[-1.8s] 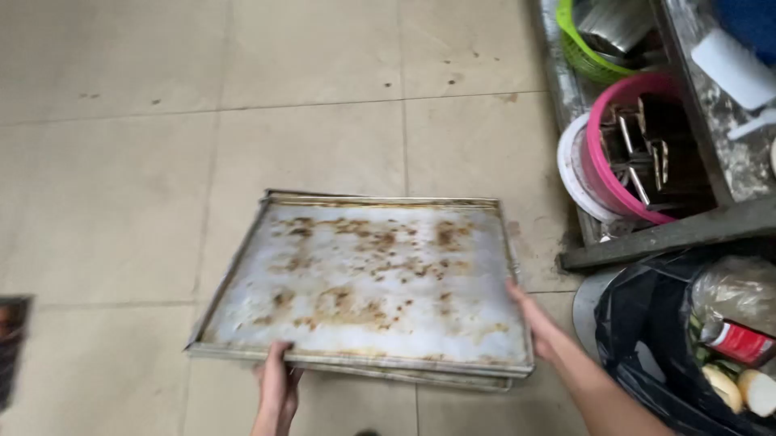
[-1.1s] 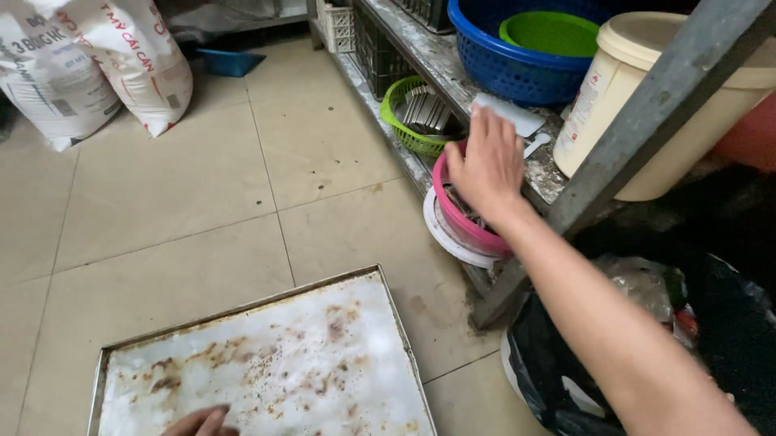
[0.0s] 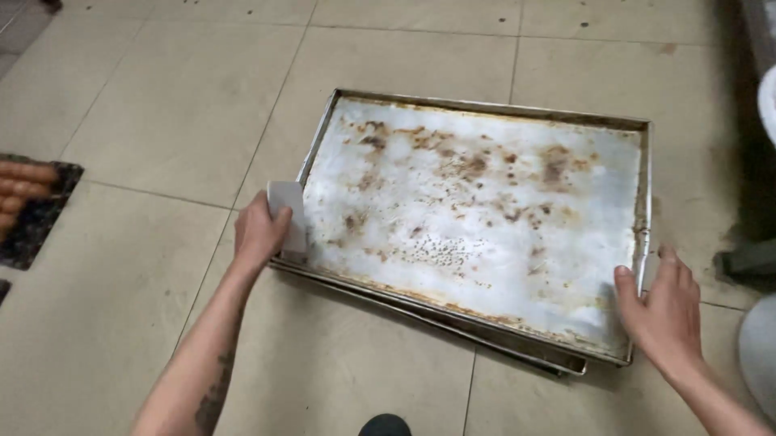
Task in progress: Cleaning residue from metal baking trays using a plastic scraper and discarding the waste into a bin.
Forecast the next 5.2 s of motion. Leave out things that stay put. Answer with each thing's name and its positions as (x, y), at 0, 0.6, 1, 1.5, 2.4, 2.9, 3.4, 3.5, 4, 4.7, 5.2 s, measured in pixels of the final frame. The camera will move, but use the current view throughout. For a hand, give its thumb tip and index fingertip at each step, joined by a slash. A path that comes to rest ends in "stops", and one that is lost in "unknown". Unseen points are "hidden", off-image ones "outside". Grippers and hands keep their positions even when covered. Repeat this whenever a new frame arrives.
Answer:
stained metal baking tray with dark brown spots: (467, 216) (462, 213) (464, 213) (458, 214) (458, 217) (466, 210) (471, 213) (475, 207) (470, 202) (489, 192) (503, 194)
white plastic scraper: (286, 216) (381, 247) (489, 240) (472, 211) (571, 212) (361, 110) (492, 142) (405, 110) (550, 146) (595, 135) (611, 268)
left hand: (286, 209)/(276, 204) (384, 255)/(373, 225) (488, 252)/(477, 215) (465, 202)/(467, 218) (552, 212)/(558, 200) (363, 110)/(350, 85) (490, 153)/(485, 126) (403, 119)/(392, 100) (537, 142)/(533, 142) (579, 133)/(579, 126) (601, 254)/(622, 245)
right hand: (615, 271)/(656, 244) (642, 279)/(626, 279) (655, 275)/(640, 264) (645, 273)/(641, 266) (647, 276)/(642, 267) (650, 280)/(645, 272) (650, 288)/(645, 277) (646, 288)/(643, 277) (638, 289)/(640, 276) (642, 281)/(641, 266) (648, 284)/(640, 272)

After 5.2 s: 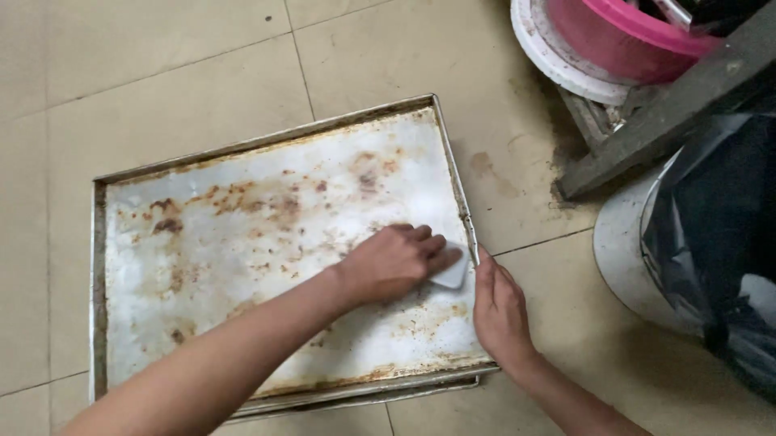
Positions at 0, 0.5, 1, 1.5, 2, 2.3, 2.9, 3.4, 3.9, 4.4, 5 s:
stained metal baking tray with dark brown spots: (281, 260) (280, 289) (298, 342) (288, 361) (313, 339) (325, 311) (314, 409) (574, 433) stops
white plastic scraper: (446, 266) (423, 161) (367, 208) (382, 316) (349, 325) (444, 307) (436, 293) (498, 268) outside outside outside
left hand: (430, 259)/(444, 240) (408, 167)/(425, 157) (361, 226)/(373, 211) (371, 339)/(375, 297) (363, 324)/(328, 290) (446, 314)/(420, 282) (438, 289)/(421, 261) (483, 263)/(482, 244) outside outside outside
right hand: (482, 269)/(479, 251) (491, 267)/(472, 249) (501, 273)/(474, 256) (502, 289)/(477, 271) (493, 328)/(484, 300) (491, 326)/(482, 302) (493, 339)/(478, 309) (529, 369)/(506, 336) outside outside outside

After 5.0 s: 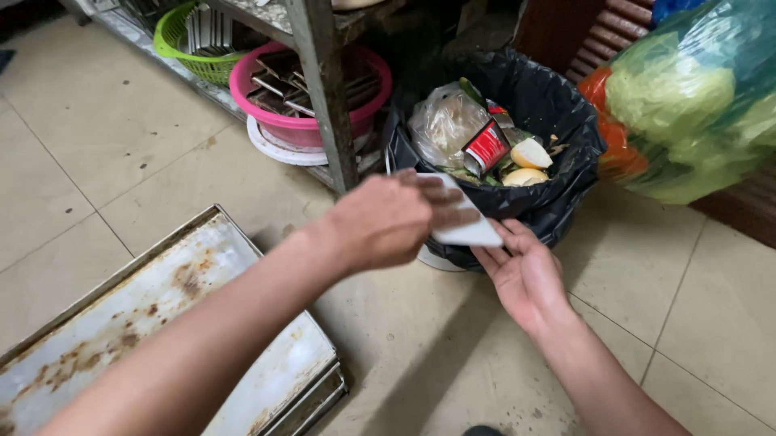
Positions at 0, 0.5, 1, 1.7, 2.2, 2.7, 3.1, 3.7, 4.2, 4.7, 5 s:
stained metal baking tray with dark brown spots: (158, 339) (158, 339) (158, 339) (158, 339) (158, 339) outside outside outside outside outside outside
white plastic scraper: (458, 212) (400, 153) (405, 163) (436, 126) (200, 266) outside outside outside outside outside outside
left hand: (423, 210)/(475, 210) (395, 143)/(380, 157) (392, 149)/(376, 156) (410, 134)/(427, 111) (191, 266)/(184, 233) outside outside outside outside outside outside
right hand: (506, 237)/(504, 218) (486, 236)/(480, 219) (478, 233)/(479, 212) (468, 233)/(453, 215) (368, 276)/(354, 273) (272, 301)/(289, 288) (282, 301)/(288, 290) (285, 304)/(292, 302) (288, 308)/(294, 299) (294, 303)/(301, 302) (294, 304)/(299, 295)

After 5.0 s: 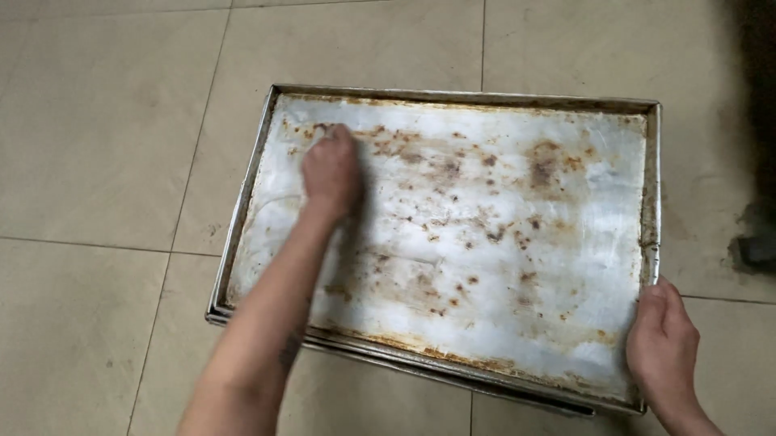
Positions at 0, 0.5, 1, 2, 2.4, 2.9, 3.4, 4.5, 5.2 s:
stained metal baking tray with dark brown spots: (443, 236) (449, 236) (442, 232) (446, 240) (439, 249) (452, 245) (448, 246) (443, 237) (460, 214)
white plastic scraper: (344, 143) (351, 130) (464, 132) (283, 94) (537, 205) (253, 195) (525, 260) (519, 282) (401, 290)
left hand: (349, 144)/(340, 145) (350, 138)/(340, 139) (462, 145)/(453, 132) (274, 116)/(273, 105) (535, 214)/(510, 209) (260, 201)/(247, 196) (515, 264)/(516, 253) (529, 302)/(511, 289) (408, 291)/(375, 257)
right hand: (651, 293)/(647, 282) (649, 297)/(648, 286) (643, 294)/(641, 284) (643, 311)/(647, 301) (641, 303)/(632, 301) (650, 307)/(638, 304) (649, 305)/(636, 301) (670, 329)/(655, 314) (643, 379)/(649, 329)

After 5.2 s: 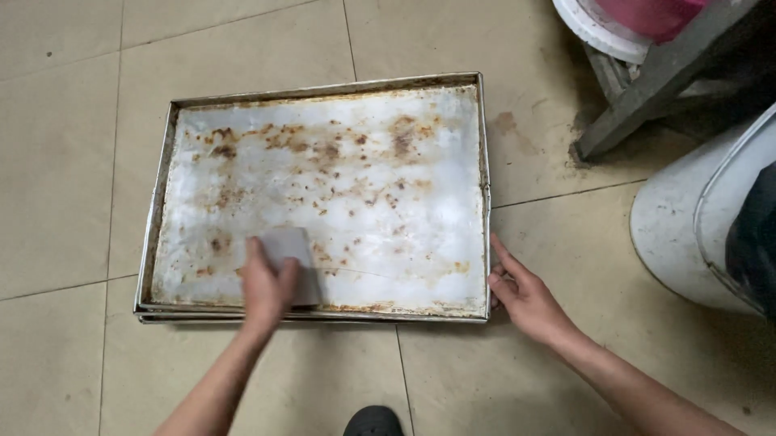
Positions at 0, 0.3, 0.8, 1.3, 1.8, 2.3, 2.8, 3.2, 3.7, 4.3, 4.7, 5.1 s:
stained metal baking tray with dark brown spots: (321, 200) (321, 200) (321, 200) (321, 200) (321, 200) (321, 200) (321, 200) (321, 200) (321, 200) (321, 200) (321, 200) (327, 222)
white plastic scraper: (291, 264) (457, 258) (497, 234) outside outside outside outside outside (746, 136) outside (375, 230) (86, 385)
left hand: (296, 262)/(262, 241) (453, 255)/(433, 229) (497, 227)/(489, 205) (764, 146)/(737, 78) outside outside outside outside (747, 125)/(759, 70) outside (371, 223)/(360, 192) (72, 400)/(62, 395)
right hand: (495, 280)/(494, 240) (494, 282)/(493, 248) (551, 279)/(537, 257) outside outside outside (714, 358)/(691, 337) (726, 361)/(699, 351) (631, 313)/(595, 303) (630, 310)/(599, 302) (530, 262)/(530, 250) (486, 254)/(511, 251)

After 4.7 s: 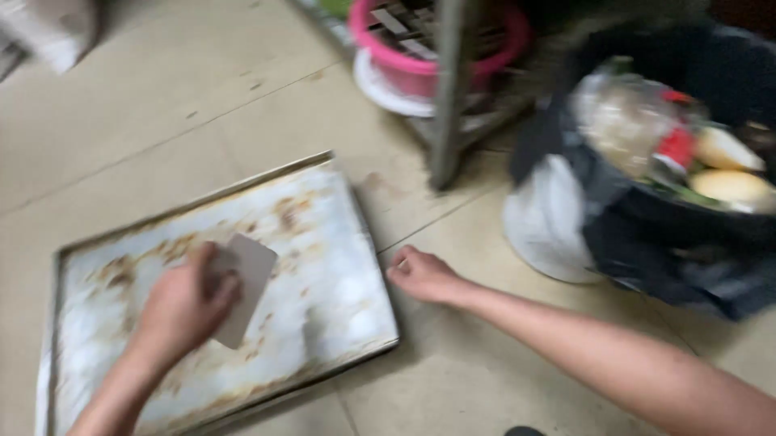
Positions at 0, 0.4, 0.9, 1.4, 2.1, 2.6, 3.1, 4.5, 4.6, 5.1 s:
stained metal baking tray with dark brown spots: (218, 309) (198, 316) (11, 307) outside outside stops
stained metal baking tray with orange spots: hidden hidden (197, 323) (197, 323) (197, 323) (197, 323) (222, 321) (234, 319) stops
white plastic scraper: (240, 288) outside outside outside outside outside outside outside (182, 397) outside
left hand: (231, 284)/(218, 261) outside outside outside outside outside outside outside/(44, 430) (181, 409)/(162, 383) outside
right hand: (395, 271)/(399, 262) (351, 277)/(376, 268) (140, 247)/(151, 221) outside outside (333, 296)/(344, 263) (346, 305)/(351, 269) (347, 277)/(357, 277) (348, 276)/(356, 277) (357, 272)/(363, 274)

